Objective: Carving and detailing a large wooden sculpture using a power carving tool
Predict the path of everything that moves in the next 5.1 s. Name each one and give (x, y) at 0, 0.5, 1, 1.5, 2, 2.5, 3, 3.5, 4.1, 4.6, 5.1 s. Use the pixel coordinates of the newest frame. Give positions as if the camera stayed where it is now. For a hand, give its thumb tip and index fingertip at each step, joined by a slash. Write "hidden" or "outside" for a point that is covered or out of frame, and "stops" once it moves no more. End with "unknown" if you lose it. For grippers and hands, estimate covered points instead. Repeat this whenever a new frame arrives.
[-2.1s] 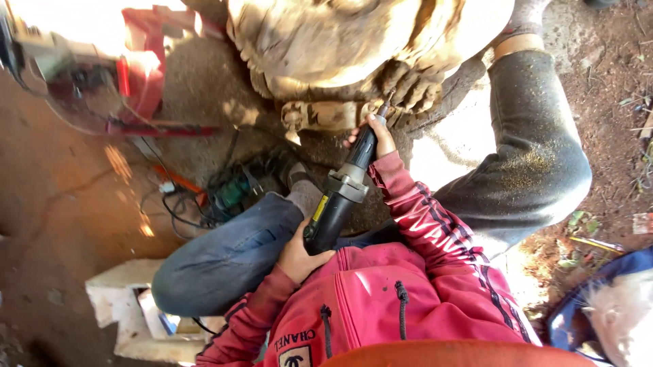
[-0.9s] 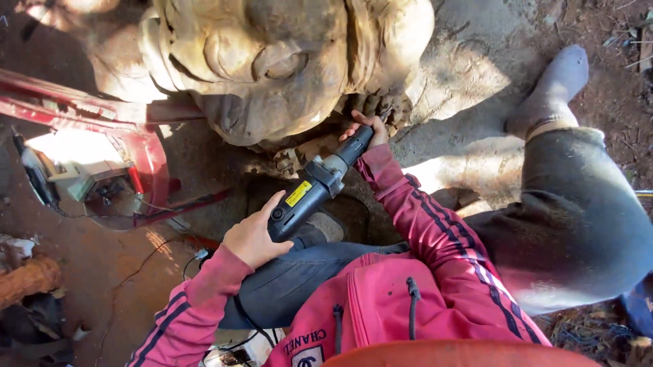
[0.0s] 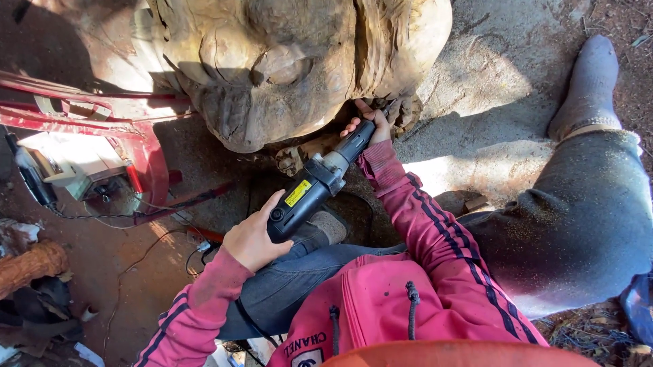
left hand: (290, 243)/(282, 190) (291, 246)/(280, 193) (290, 249)/(279, 195) (290, 249)/(278, 197) (289, 252)/(275, 199) (289, 253)/(275, 201) (289, 251)/(279, 197) (289, 248)/(280, 196) (290, 250)/(279, 197) (289, 252)/(276, 201) (288, 252)/(275, 203)
right hand: (367, 113)/(358, 97) (362, 113)/(352, 102) (358, 113)/(349, 103) (357, 114)/(349, 104) (352, 114)/(346, 105) (351, 115)/(346, 108) (360, 114)/(351, 103) (361, 113)/(353, 101) (357, 113)/(350, 107) (350, 114)/(346, 116) (348, 114)/(346, 118)

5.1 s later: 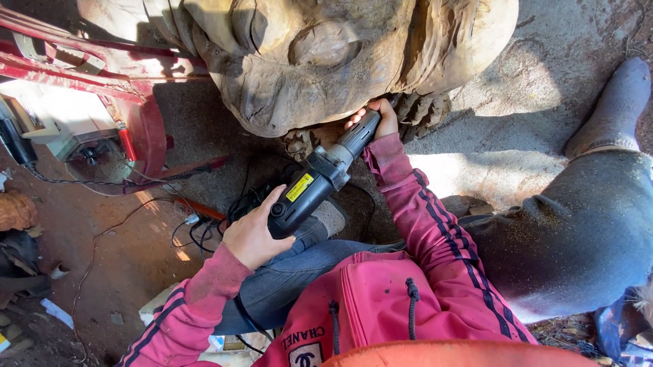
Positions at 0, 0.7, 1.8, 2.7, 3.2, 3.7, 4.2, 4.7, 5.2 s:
black electric die grinder: (328, 168) (328, 171) (335, 178) (338, 186) (343, 177) (346, 175) (342, 180) (342, 193) (347, 185)
left hand: (293, 240)/(284, 186) (298, 244)/(285, 192) (318, 249)/(299, 200) (329, 259)/(307, 213) (332, 246)/(311, 200) (336, 244)/(315, 198) (336, 251)/(311, 207) (347, 257)/(318, 216) (349, 245)/(319, 205)
right hand: (372, 102)/(368, 105) (368, 104)/(362, 108) (360, 108)/(357, 111) (352, 116)/(352, 119) (354, 110)/(361, 111) (357, 112)/(361, 113) (350, 120)/(353, 120) (345, 132)/(351, 131) (353, 124)/(355, 123)

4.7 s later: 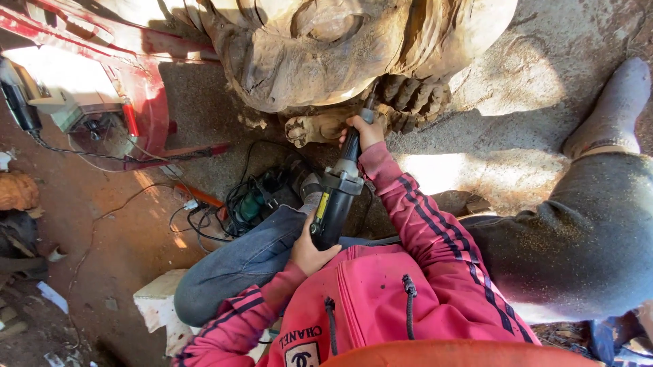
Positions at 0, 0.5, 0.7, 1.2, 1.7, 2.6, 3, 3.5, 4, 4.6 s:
black electric die grinder: (343, 181) (347, 174) (349, 176) (346, 176) (350, 177) (348, 176) (344, 171) (344, 173) (337, 167) (337, 170)
left hand: (345, 245)/(318, 204) (347, 234)/(319, 193) (350, 234)/(321, 198) (348, 235)/(318, 199) (358, 234)/(326, 202) (360, 231)/(327, 200) (346, 227)/(319, 189) (356, 231)/(323, 201) (335, 220)/(311, 182) (338, 226)/(312, 189)
right hand: (348, 120)/(354, 120) (357, 112)/(359, 113) (356, 114)/(358, 117) (354, 115)/(356, 117) (353, 116)/(356, 116) (348, 115)/(353, 112) (355, 111)/(356, 110) (348, 115)/(356, 109) (354, 107)/(353, 107) (351, 109)/(355, 107)

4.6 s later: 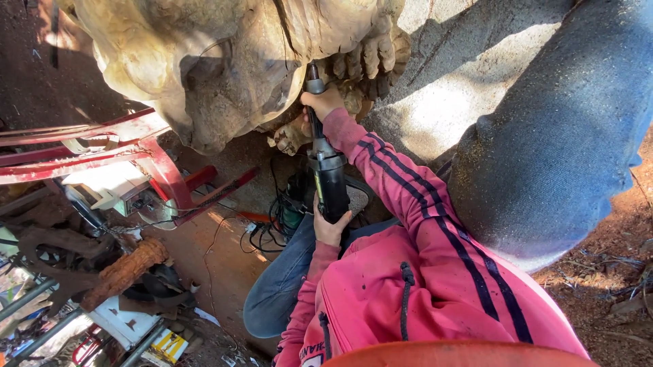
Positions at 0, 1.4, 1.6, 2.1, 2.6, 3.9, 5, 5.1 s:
black electric die grinder: (326, 161) (324, 171) (326, 171) (321, 172) (319, 177) (321, 172) (332, 173) (332, 171)
left hand: (355, 211)/(317, 187) (354, 224)/(313, 200) (356, 224)/(315, 200) (357, 226)/(315, 204) (361, 232)/(320, 214) (362, 228)/(322, 209) (363, 222)/(324, 203) (360, 224)/(321, 202)
right hand: (303, 101)/(312, 94) (302, 112)/(308, 104) (299, 112)/(308, 104) (294, 116)/(297, 114) (290, 124)/(294, 123) (293, 117)/(297, 118) (302, 115)/(311, 105) (306, 113)/(314, 106)

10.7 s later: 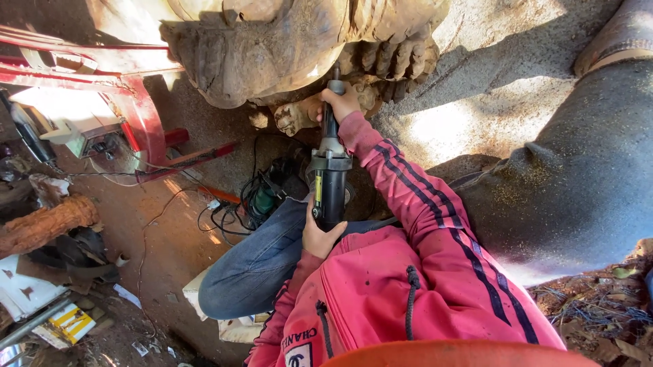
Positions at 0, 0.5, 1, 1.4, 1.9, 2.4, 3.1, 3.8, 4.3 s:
left hand: (349, 219)/(313, 190) (344, 216)/(309, 182) (351, 215)/(314, 184) (350, 215)/(312, 184) (353, 218)/(315, 190) (345, 216)/(314, 181) (344, 233)/(315, 198) (346, 228)/(320, 196) (349, 230)/(322, 199)
right hand: (321, 96)/(330, 89) (328, 88)/(335, 85) (324, 91)/(333, 83) (324, 89)/(333, 82) (317, 92)/(327, 84) (335, 88)/(342, 84) (335, 103)/(343, 102) (330, 102)/(337, 94) (334, 101)/(338, 93)

